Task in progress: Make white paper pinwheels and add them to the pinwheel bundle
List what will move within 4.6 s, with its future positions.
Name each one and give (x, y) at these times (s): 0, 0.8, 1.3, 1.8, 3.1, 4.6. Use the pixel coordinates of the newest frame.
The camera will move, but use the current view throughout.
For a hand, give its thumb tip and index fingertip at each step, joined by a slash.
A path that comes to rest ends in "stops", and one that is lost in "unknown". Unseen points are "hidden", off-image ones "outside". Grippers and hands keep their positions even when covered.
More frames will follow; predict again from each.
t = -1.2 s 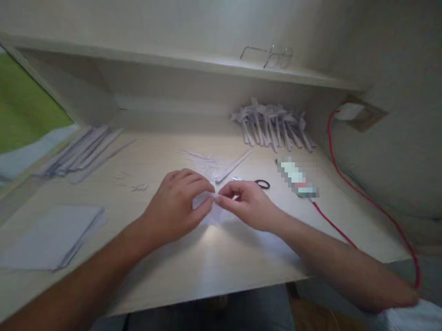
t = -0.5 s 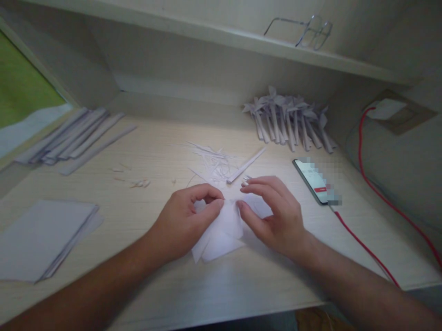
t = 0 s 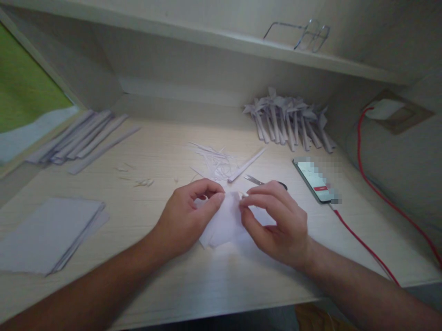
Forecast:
white paper pinwheel head: (224, 219) (228, 222) (229, 227) (223, 223) (219, 222) (221, 218)
left hand: (225, 195)/(226, 201) (232, 204)/(234, 206) (229, 209)/(230, 216) (226, 202)/(223, 206) (229, 206)/(226, 210) (227, 209)/(228, 212)
right hand: (244, 209)/(239, 207) (238, 207)/(237, 207) (233, 211)/(230, 213) (235, 208)/(231, 206) (231, 212)/(230, 209) (237, 211)/(233, 207)

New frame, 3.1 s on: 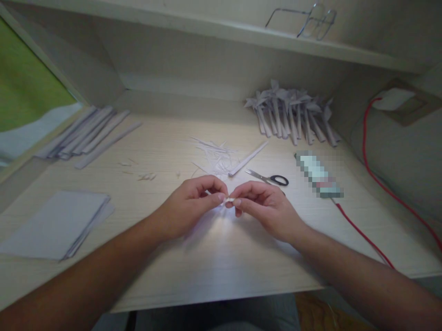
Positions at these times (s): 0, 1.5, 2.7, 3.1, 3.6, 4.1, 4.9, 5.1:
white paper pinwheel head: (220, 213) (222, 210) (216, 206) (216, 210) (225, 204) (227, 205) (225, 211) (225, 211)
left hand: (229, 197)/(227, 202) (228, 202)/(228, 204) (210, 187)/(215, 187) (213, 188)/(215, 188) (219, 190)/(222, 192) (224, 195)/(228, 197) (233, 201)/(233, 194) (233, 199)/(224, 190)
right hand: (231, 203)/(230, 201) (238, 203)/(233, 199) (238, 203)/(228, 203) (240, 204)/(230, 204) (239, 194)/(235, 192) (241, 197)/(234, 194) (236, 201)/(233, 199) (236, 200)/(234, 199)

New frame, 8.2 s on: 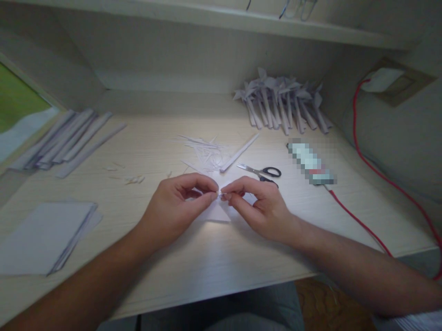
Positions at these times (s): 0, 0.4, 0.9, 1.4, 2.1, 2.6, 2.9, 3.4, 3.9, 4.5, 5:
white paper pinwheel head: (215, 205) (211, 203) (208, 194) (207, 192) (212, 195) (212, 195) (212, 194) (213, 196) (214, 201) (210, 188) (212, 198)
left hand: (217, 194)/(219, 193) (214, 195)/(218, 197) (218, 196)/(214, 201) (211, 196)/(214, 198) (214, 197)/(217, 199) (213, 196)/(216, 198) (209, 196)/(216, 196) (213, 196)/(218, 198) (213, 195)/(219, 194) (196, 178)/(198, 160) (203, 184)/(208, 184)

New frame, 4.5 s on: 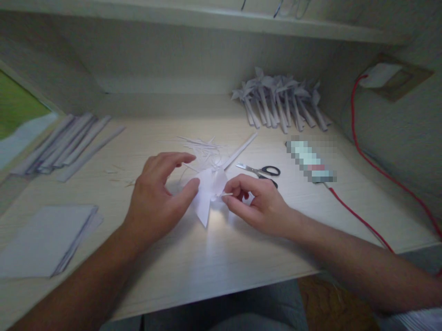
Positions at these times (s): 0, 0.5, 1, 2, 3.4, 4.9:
white paper pinwheel head: (209, 188) (211, 198) (214, 196) (217, 199) (217, 202) (215, 189)
left hand: (195, 179)/(197, 161) (202, 184)/(207, 184) (205, 188)/(213, 189) (208, 195)/(217, 193) (209, 196)/(218, 194) (202, 186)/(210, 185)

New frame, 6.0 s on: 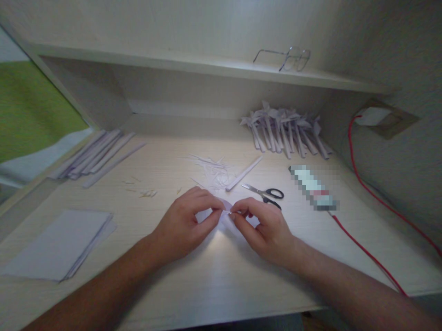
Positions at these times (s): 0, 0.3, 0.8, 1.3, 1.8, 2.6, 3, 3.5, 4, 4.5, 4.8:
left hand: (221, 211)/(228, 214) (223, 213)/(228, 215) (222, 212)/(226, 215) (222, 212)/(227, 213) (221, 213)/(226, 215) (220, 212)/(226, 213) (217, 210)/(216, 212) (218, 210)/(224, 213) stops
right hand: (237, 217)/(234, 218) (237, 215)/(234, 216) (238, 215)/(233, 216) (238, 217)/(233, 218) (239, 218)/(232, 219) (240, 217)/(233, 218) (240, 217)/(234, 218) (237, 217)/(231, 218) (237, 218)/(229, 213) stops

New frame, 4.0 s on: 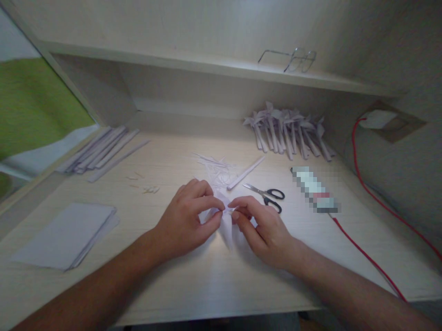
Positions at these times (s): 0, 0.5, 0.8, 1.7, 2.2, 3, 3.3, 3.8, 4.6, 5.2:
white paper pinwheel head: (226, 216) (225, 217) (225, 218) (226, 217) (226, 218) (227, 217) (227, 217) (227, 216) (234, 197) (233, 201)
left hand: (217, 212)/(224, 213) (218, 213)/(226, 214) (218, 213)/(226, 212) (217, 211)/(225, 210) (218, 213)/(225, 212) (220, 213)/(225, 214) (221, 215)/(225, 217) (222, 213)/(226, 215) (225, 224)/(245, 212) (232, 221)/(243, 216)
right hand: (237, 217)/(230, 211) (237, 219)/(228, 210) (236, 221)/(227, 210) (235, 216)/(233, 218) (233, 218)/(232, 220) (232, 217)/(232, 220) (231, 219)/(232, 222) (232, 217)/(233, 221) (244, 206)/(243, 209) (238, 209)/(241, 215)

